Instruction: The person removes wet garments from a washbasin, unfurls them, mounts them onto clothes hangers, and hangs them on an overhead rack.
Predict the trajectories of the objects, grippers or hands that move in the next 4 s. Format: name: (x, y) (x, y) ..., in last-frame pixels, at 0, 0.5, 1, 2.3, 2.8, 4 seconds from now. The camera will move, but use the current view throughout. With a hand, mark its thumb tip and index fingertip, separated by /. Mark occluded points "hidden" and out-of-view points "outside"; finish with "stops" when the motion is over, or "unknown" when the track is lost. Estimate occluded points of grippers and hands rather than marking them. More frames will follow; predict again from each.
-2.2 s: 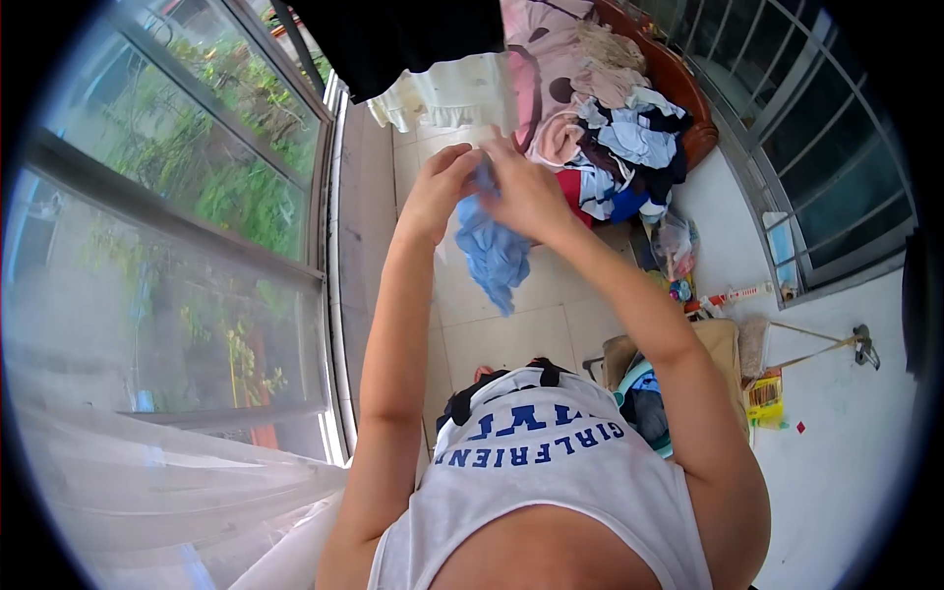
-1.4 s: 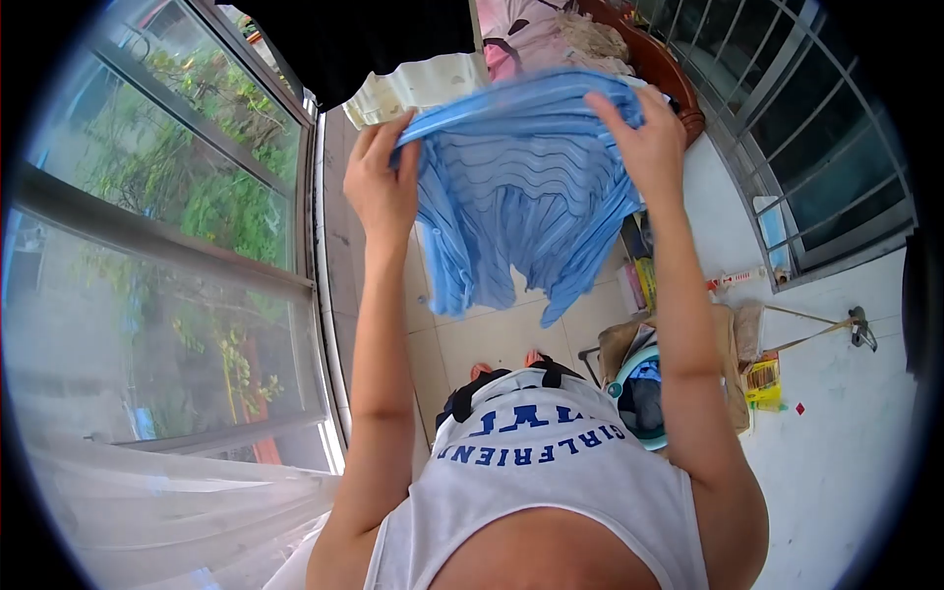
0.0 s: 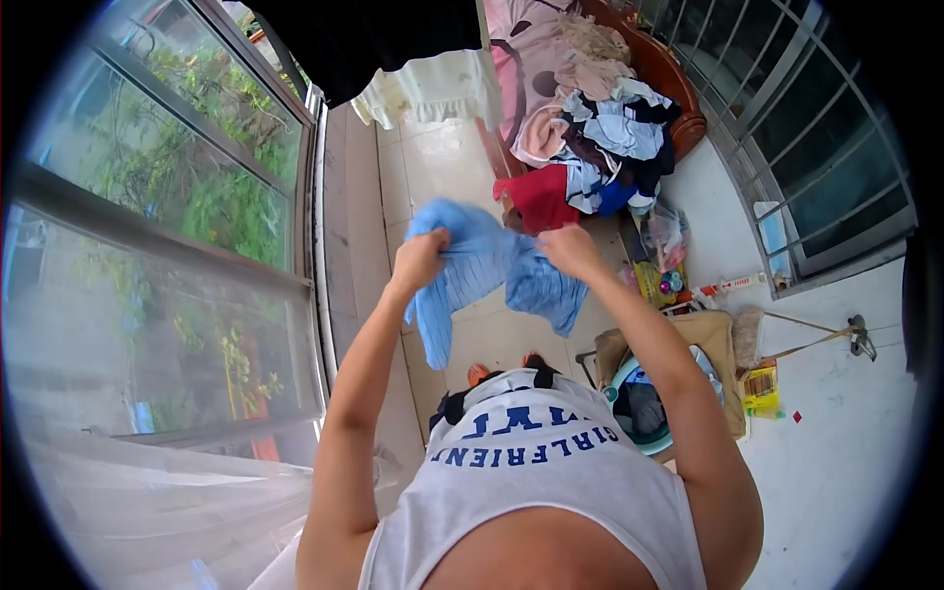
light blue striped shirt: (487, 268) (483, 223) (474, 211) (463, 244) (399, 182) (385, 176)
left hand: (420, 240)/(423, 232) (397, 215)/(396, 212) (380, 168)/(374, 169) (374, 194)/(385, 180) (372, 116)/(383, 88) (351, 12)/(365, 34)
right hand: (547, 229)/(551, 230) (542, 189)/(545, 178) (556, 130)/(564, 134) (483, 140)/(495, 139) outside unknown

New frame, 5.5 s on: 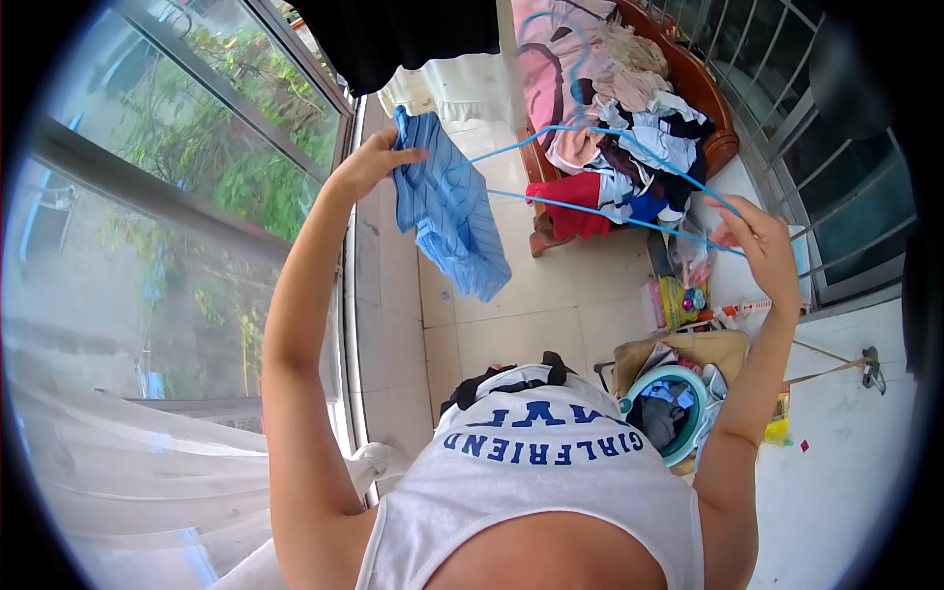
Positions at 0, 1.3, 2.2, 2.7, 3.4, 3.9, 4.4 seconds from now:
light blue striped shirt: (450, 211) (500, 215) (558, 196) (546, 203) (575, 199) (579, 188) (567, 205)
light blue wire hanger: (590, 174) (506, 169) (544, 123) (553, 140) (587, 144) (629, 140) (574, 136)
left hand: (428, 153)/(425, 148) (481, 137)/(484, 141) (514, 96)/(514, 81) (536, 133)/(531, 123) (492, 151)/(481, 149) (456, 149)/(444, 136) (551, 135)/(510, 89)
right hand: (731, 211)/(714, 201) (583, 193)/(578, 189) (670, 129)/(676, 116) (600, 144)/(615, 141) (610, 148)/(621, 151) (656, 135)/(653, 134) (611, 128)/(614, 126)

